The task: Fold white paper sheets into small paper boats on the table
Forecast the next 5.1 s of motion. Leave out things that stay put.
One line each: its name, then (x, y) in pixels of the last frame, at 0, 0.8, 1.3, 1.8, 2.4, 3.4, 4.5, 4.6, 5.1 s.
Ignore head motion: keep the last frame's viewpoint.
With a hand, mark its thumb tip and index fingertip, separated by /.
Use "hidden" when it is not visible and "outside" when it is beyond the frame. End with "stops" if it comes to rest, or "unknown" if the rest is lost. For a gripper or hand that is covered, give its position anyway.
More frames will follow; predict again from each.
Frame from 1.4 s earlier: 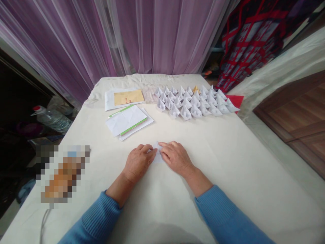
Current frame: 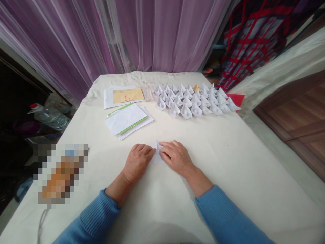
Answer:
left hand: (153, 154)/(156, 151) (154, 155)/(156, 154) (155, 155)/(156, 154) (155, 155)/(156, 154) (154, 155)/(156, 154) (159, 165)/(159, 156) (162, 167)/(160, 155) stops
right hand: (162, 152)/(161, 154) (162, 152)/(161, 154) (162, 152)/(161, 154) (162, 152)/(162, 154) (162, 152)/(162, 154) (159, 153)/(154, 145) (158, 152)/(154, 142) (157, 154)/(153, 145) (157, 149)/(154, 140)

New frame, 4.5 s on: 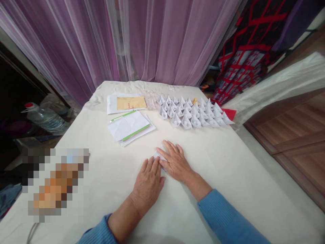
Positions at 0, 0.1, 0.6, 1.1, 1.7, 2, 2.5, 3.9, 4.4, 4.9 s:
left hand: (163, 176)/(161, 163) (163, 176)/(161, 163) (163, 176)/(161, 162) (163, 176)/(162, 161) (164, 176)/(160, 162) (164, 176)/(160, 161) (159, 180)/(157, 164) (159, 168)/(162, 162) stops
right hand: (159, 160)/(156, 149) (159, 162)/(154, 153) (158, 157)/(156, 147) (161, 158)/(158, 149) (163, 162)/(161, 151) (169, 169)/(167, 156) (172, 170)/(169, 158) (172, 169)/(168, 161) (179, 170)/(168, 162) (171, 166)/(167, 160)

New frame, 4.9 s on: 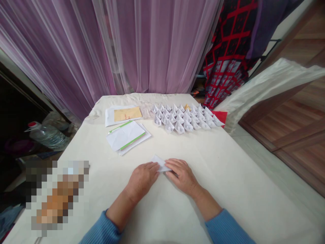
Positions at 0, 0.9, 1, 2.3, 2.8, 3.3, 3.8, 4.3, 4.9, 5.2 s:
left hand: (158, 172)/(160, 168) (156, 172)/(160, 167) (156, 171)/(160, 167) (159, 176)/(160, 168) (155, 171)/(158, 171) (147, 169)/(147, 171) (146, 167)/(143, 172) stops
right hand: (168, 171)/(163, 166) (171, 168)/(165, 165) (172, 169)/(166, 165) (170, 166)/(167, 167) (170, 168)/(166, 167) (168, 164)/(168, 167) stops

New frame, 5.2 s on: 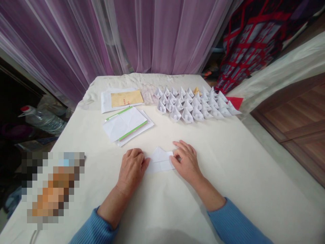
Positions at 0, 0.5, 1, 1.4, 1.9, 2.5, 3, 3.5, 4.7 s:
folded white paper sheet: (159, 160) (158, 160) (158, 157) (159, 158) (159, 158) (163, 159) (158, 159) (156, 159) (159, 144)
left hand: (149, 158)/(144, 164) (146, 158)/(145, 159) (154, 158)/(149, 158) (151, 159)/(148, 157) (140, 160)/(149, 158) (167, 179)/(161, 158) (150, 178)/(149, 161) (147, 172)/(149, 162) (152, 146)/(140, 131)
right hand: (173, 156)/(174, 159) (174, 157)/(168, 157) (160, 157)/(166, 157) (167, 156)/(169, 155) (173, 155)/(173, 155) (174, 154)/(173, 155) (171, 154)/(165, 148) (164, 155)/(165, 150) (160, 163)/(160, 152)

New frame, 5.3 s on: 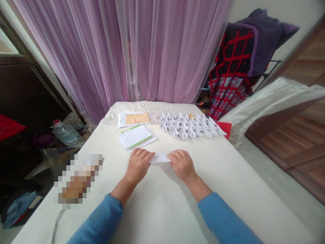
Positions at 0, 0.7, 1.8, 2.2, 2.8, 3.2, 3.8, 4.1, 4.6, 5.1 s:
folded white paper sheet: (160, 158) (161, 170) (160, 168) (159, 168) (160, 168) (160, 168) (160, 168) (160, 168) stops
left hand: (150, 159)/(155, 154) (152, 177)/(155, 175) (150, 171)/(147, 177) (149, 171)/(147, 177) (149, 172)/(147, 177) (149, 172)/(147, 177) (149, 172)/(147, 177) (148, 173)/(147, 173) (149, 172)/(151, 173) (155, 171)/(151, 173)
right hand: (170, 158)/(166, 158) (172, 173)/(167, 172) (170, 166)/(173, 170) (169, 166)/(173, 169) (170, 166)/(173, 170) (170, 166)/(173, 170) (170, 166)/(173, 170) (170, 166)/(170, 165) (165, 169)/(166, 167) (162, 169)/(166, 167)

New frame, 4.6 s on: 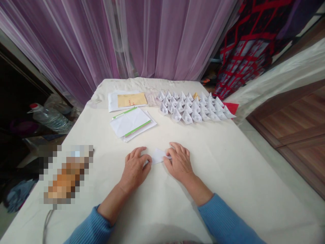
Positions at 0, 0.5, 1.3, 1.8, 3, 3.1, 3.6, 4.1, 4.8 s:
folded white paper sheet: (157, 157) (158, 155) (159, 155) (157, 158) (163, 154) (163, 155) (155, 156) (157, 156) (159, 156)
left hand: (148, 162)/(151, 163) (155, 161)/(151, 163) (143, 162)/(146, 163) (144, 162)/(145, 163) (156, 157)/(159, 149) (156, 156)/(159, 152) (148, 155)/(151, 157) stops
right hand: (166, 157)/(166, 155) (162, 157)/(167, 155) (173, 153)/(173, 152) (161, 174)/(159, 157) (177, 161)/(175, 149) (176, 160)/(175, 148) (161, 158)/(158, 155) (163, 159)/(158, 154) (166, 157)/(165, 155)

